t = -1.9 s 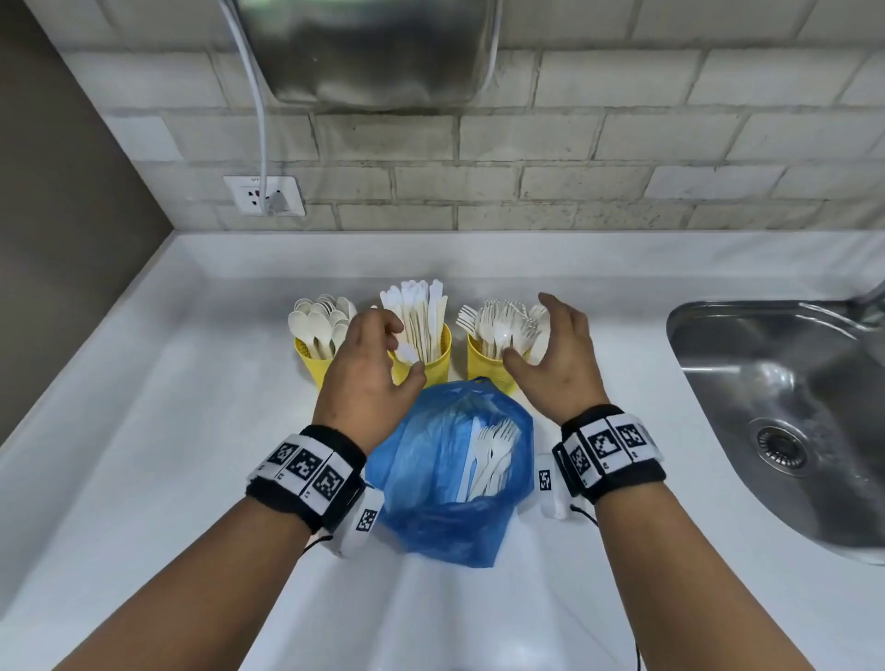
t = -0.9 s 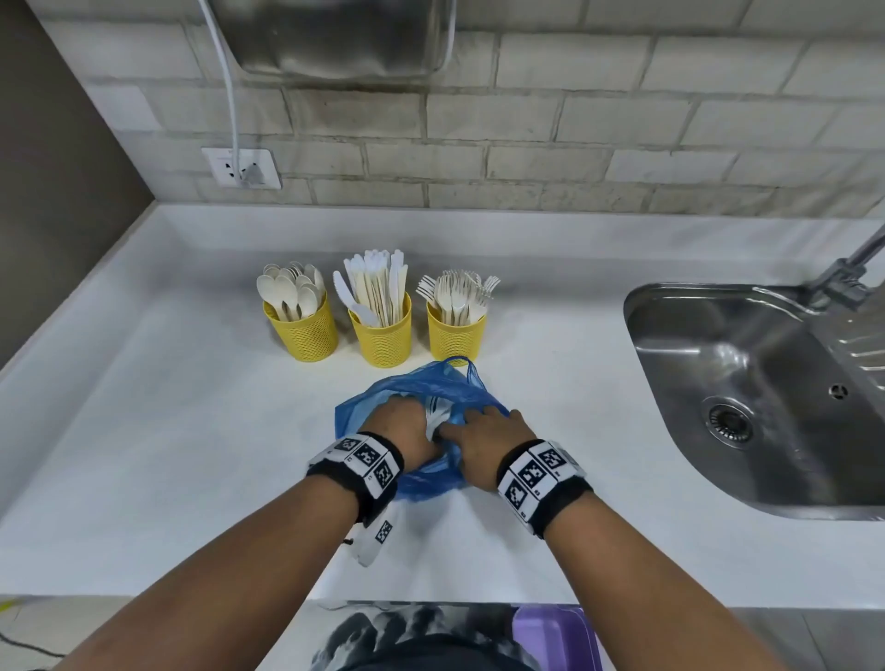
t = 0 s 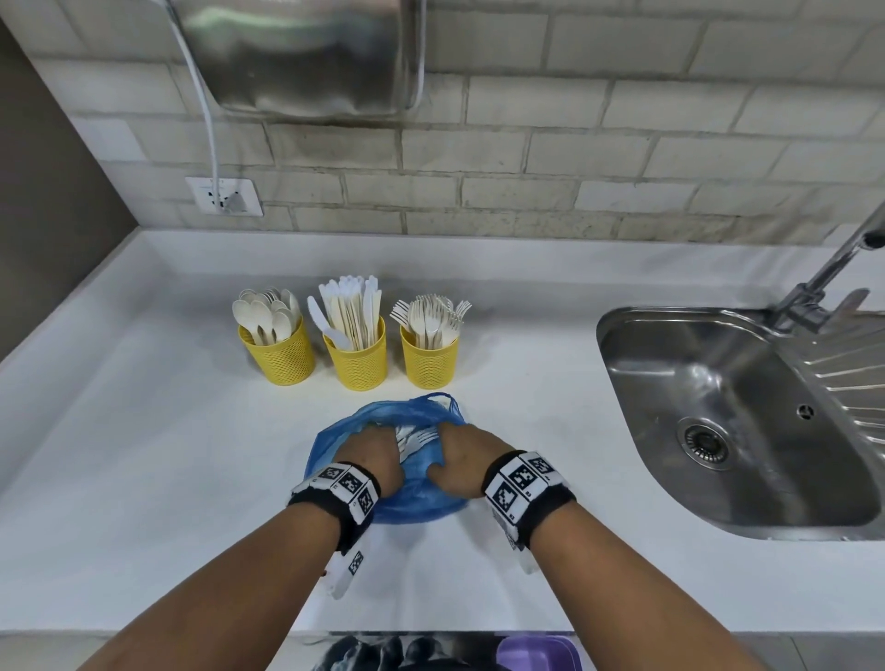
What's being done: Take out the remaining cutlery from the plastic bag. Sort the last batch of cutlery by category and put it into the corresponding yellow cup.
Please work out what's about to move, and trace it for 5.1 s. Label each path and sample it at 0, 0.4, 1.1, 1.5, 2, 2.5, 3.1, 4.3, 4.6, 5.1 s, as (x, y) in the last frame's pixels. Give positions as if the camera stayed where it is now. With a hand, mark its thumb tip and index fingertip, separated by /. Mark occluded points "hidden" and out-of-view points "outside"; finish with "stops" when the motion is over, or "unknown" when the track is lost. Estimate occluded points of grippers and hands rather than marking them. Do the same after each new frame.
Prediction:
bunch of white plastic forks: (413, 440) (412, 430) (401, 420) (402, 421) (392, 389) (290, 331) (370, 316) (355, 334) (320, 332) (277, 322)
white plastic knife: hidden hidden hidden hidden hidden (337, 381) (384, 339) (375, 317) (343, 320) (301, 301)
left hand: (393, 456)/(391, 435) (404, 444)/(396, 439) (395, 437)/(384, 430) (377, 443)/(379, 436) (391, 412)/(391, 407) (306, 318)/(323, 331) (402, 321)/(411, 313) (387, 349)/(399, 337) (353, 350)/(368, 337) (314, 343)/(332, 331)
right hand: (434, 462)/(442, 449) (450, 406)/(454, 406) (448, 413)/(447, 429) (454, 429)/(447, 432) (469, 415)/(459, 422) (467, 430)/(477, 426) (392, 432)/(368, 410) (370, 407)/(347, 381) (379, 341)/(364, 318) (320, 309)/(323, 294)

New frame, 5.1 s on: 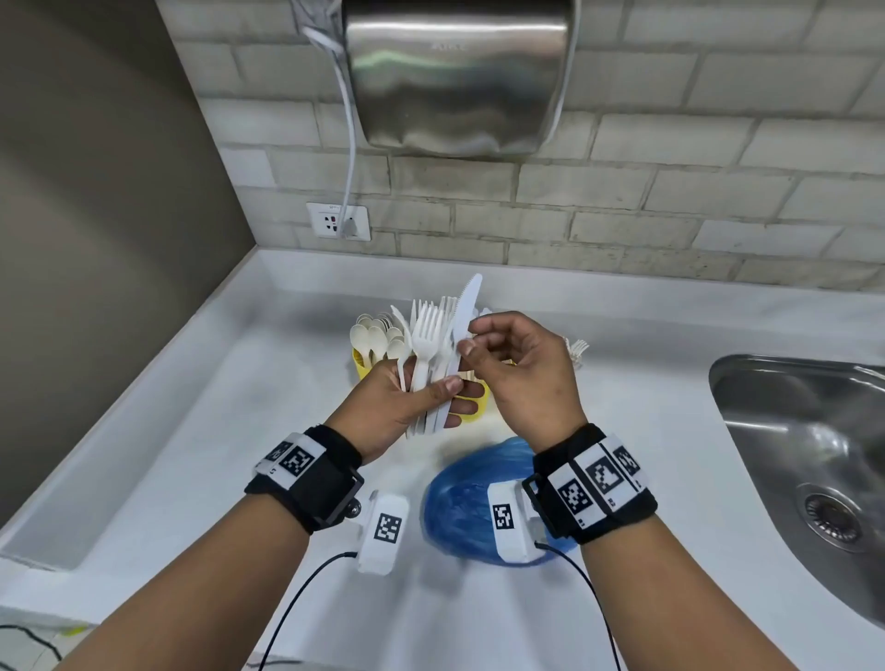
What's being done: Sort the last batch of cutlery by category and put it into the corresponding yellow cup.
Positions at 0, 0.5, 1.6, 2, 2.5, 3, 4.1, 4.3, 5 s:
bunch of white plastic forks: (427, 357) (406, 342) (415, 326) (414, 327) (417, 329) (423, 320) (440, 305) (448, 307) (541, 286)
white plastic knife: (456, 339) (440, 331) hidden hidden hidden hidden (452, 281) (454, 291) (455, 308)
left hand: (455, 379)/(469, 367) (429, 364)/(446, 354) (422, 356)/(430, 352) (414, 361)/(427, 354) (427, 359)/(429, 365) (435, 347)/(441, 339) (434, 339)/(440, 337) (438, 340)/(442, 340) (438, 346)/(449, 338)
right hand: (466, 346)/(472, 332) (447, 316)/(456, 311) (409, 321)/(419, 296) (422, 285)/(425, 293) (440, 273)/(438, 277) (522, 217)/(519, 223) (441, 297)/(439, 312) (455, 296)/(445, 306) (557, 260)/(555, 254)

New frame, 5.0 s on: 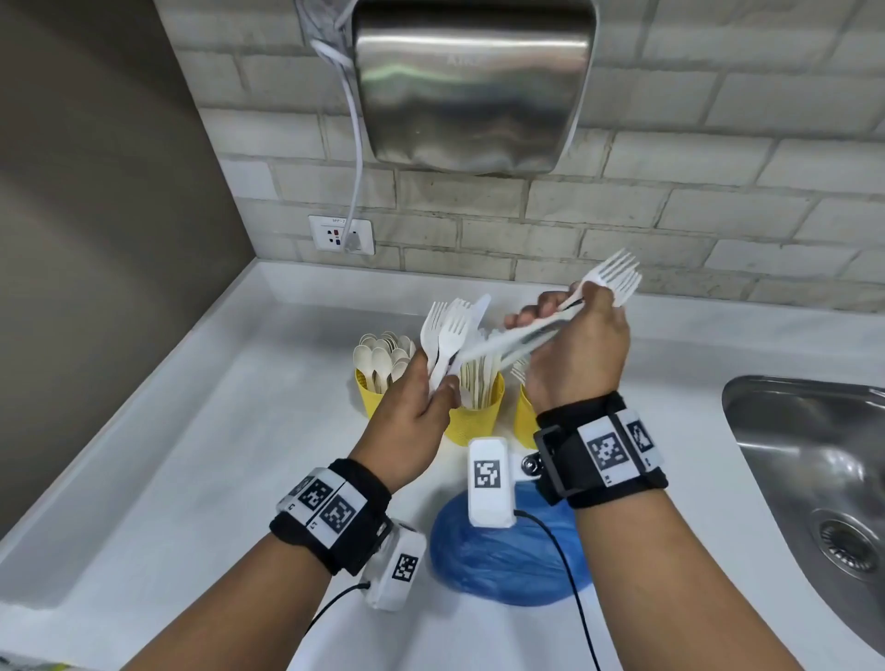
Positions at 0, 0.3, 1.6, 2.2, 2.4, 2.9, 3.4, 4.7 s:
bunch of white plastic forks: (560, 315) (536, 313) (514, 308) (573, 316) (525, 317) (524, 306) (525, 312) (570, 325)
white plastic knife: (467, 336) (474, 326) (461, 308) (445, 304) (463, 297) (459, 310) (475, 315) (426, 328)
left hand: (449, 375)/(461, 367) (455, 364)/(463, 366) (465, 352)/(463, 338) (454, 335)/(455, 366) (454, 321)/(473, 362) (454, 322)/(487, 350) (468, 328)/(495, 381) (432, 342)/(463, 359)
right hand: (578, 289)/(575, 282) (492, 291)/(503, 312) (474, 306)/(478, 314) (549, 281)/(544, 299) (484, 306)/(480, 318) (485, 305)/(482, 323) (488, 331)/(497, 351) (532, 315)/(510, 323)

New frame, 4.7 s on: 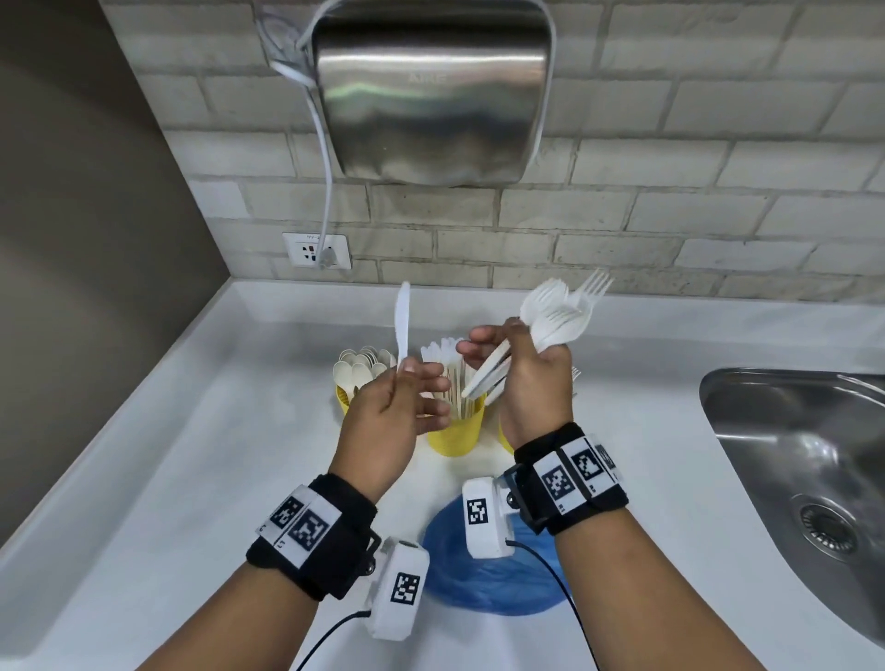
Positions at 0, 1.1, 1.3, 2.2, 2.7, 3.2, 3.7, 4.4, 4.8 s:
bunch of white plastic forks: (545, 332) (535, 314) (527, 316) (509, 383) (500, 394) (513, 388) (477, 370) (489, 337) (442, 345)
white plastic knife: (402, 343) (458, 356) (459, 357) (449, 364) hidden hidden hidden hidden hidden
left hand: (409, 357)/(441, 371) (456, 380)/(489, 393) (460, 380)/(471, 384) (449, 365)/(458, 340) (473, 403)/(456, 335) (474, 347)/(454, 300) (491, 338)/(494, 312) (411, 329)/(468, 347) (475, 340)/(476, 313)
right hand: (507, 324)/(486, 333) (483, 315)/(484, 325) (477, 326)/(481, 333) (485, 391)/(484, 408) (480, 411)/(478, 433) (483, 402)/(480, 426) (453, 399)/(461, 420) (438, 313)/(437, 372) (418, 387)/(429, 392)

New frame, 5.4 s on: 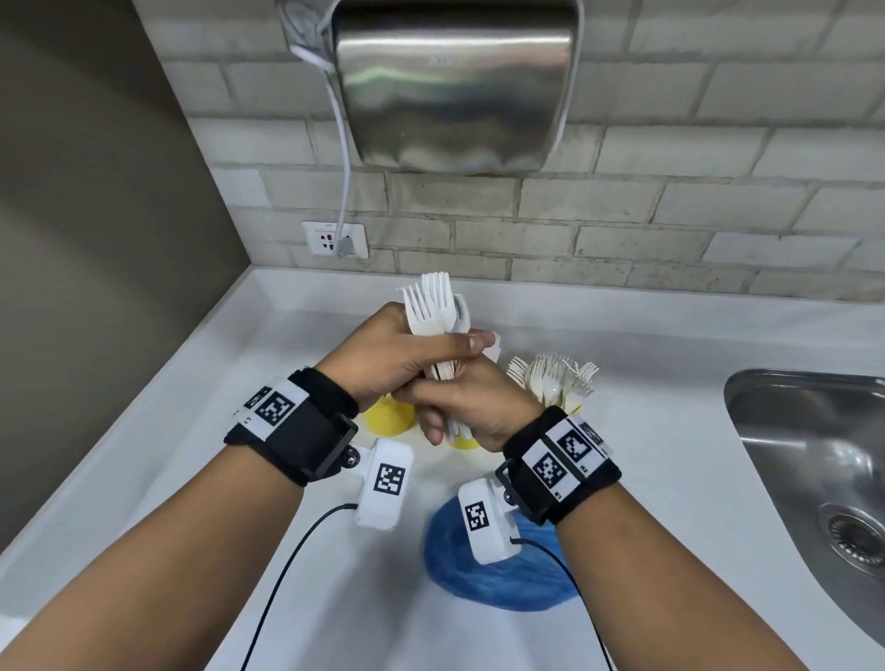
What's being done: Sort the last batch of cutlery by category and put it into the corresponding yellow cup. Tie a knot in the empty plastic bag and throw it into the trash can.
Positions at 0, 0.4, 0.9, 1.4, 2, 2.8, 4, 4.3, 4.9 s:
bunch of white plastic forks: (440, 332) (405, 307) (345, 302) (365, 325) (556, 346) (581, 371) (597, 379) stops
left hand: (484, 342)/(474, 343) (439, 336)/(437, 333) (375, 310)/(364, 317) (392, 335)/(387, 339) (559, 353)/(548, 355) (559, 388)/(544, 373) (527, 422)/(535, 390) (479, 419)/(486, 395) (488, 410)/(488, 408)
right hand: (401, 393)/(417, 399) (386, 371)/(400, 372) (422, 391)/(415, 381) (423, 401)/(409, 403) (568, 428)/(555, 403) (567, 416)/(559, 420) (577, 413)/(565, 414) (571, 416)/(557, 414) (571, 422)/(557, 401)

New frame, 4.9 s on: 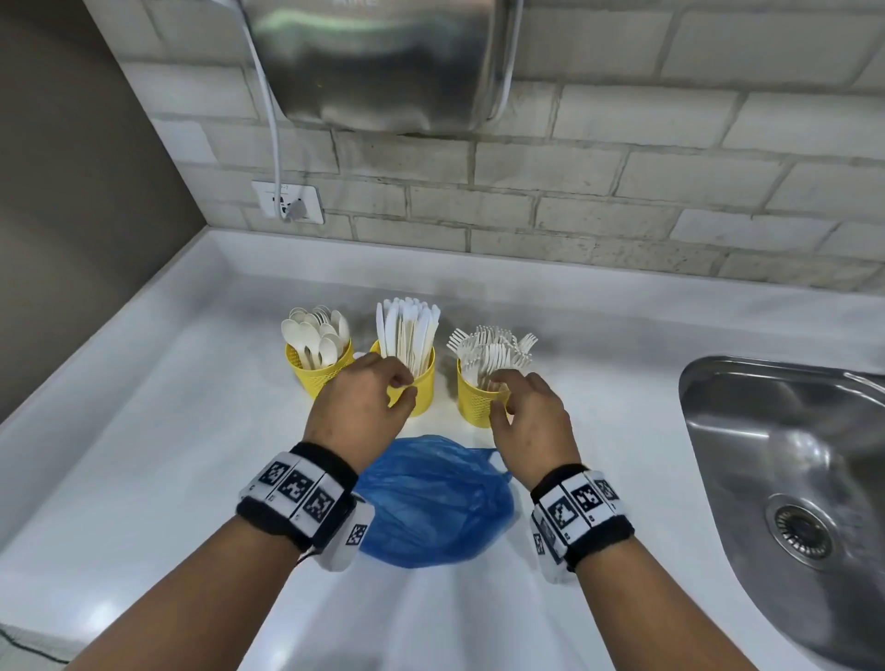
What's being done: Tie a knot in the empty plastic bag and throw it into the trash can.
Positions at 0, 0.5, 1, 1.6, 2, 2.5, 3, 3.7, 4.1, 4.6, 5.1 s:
blue plastic bag: (433, 501) (415, 511) (422, 510) (459, 451) (461, 448) (466, 419) (470, 405) (436, 414) (446, 416) (415, 433) (380, 444)
left hand: (410, 387)/(410, 385) (400, 471)/(392, 433) (416, 463)/(418, 452) (429, 423)/(438, 427) (429, 419)/(408, 450) (423, 350)/(426, 371) (402, 337)/(438, 350) (445, 354)/(447, 333) (375, 331)/(390, 323) (389, 355)/(388, 353) (328, 402)/(320, 401)
right hand: (498, 403)/(487, 381) (442, 510)/(434, 441) (425, 496)/(438, 416) (426, 468)/(449, 371) (507, 436)/(487, 411) (508, 388)/(495, 376) (551, 373)/(516, 377) (446, 410)/(465, 337) (468, 436)/(458, 436) (390, 488)/(438, 344) (391, 458)/(391, 431)

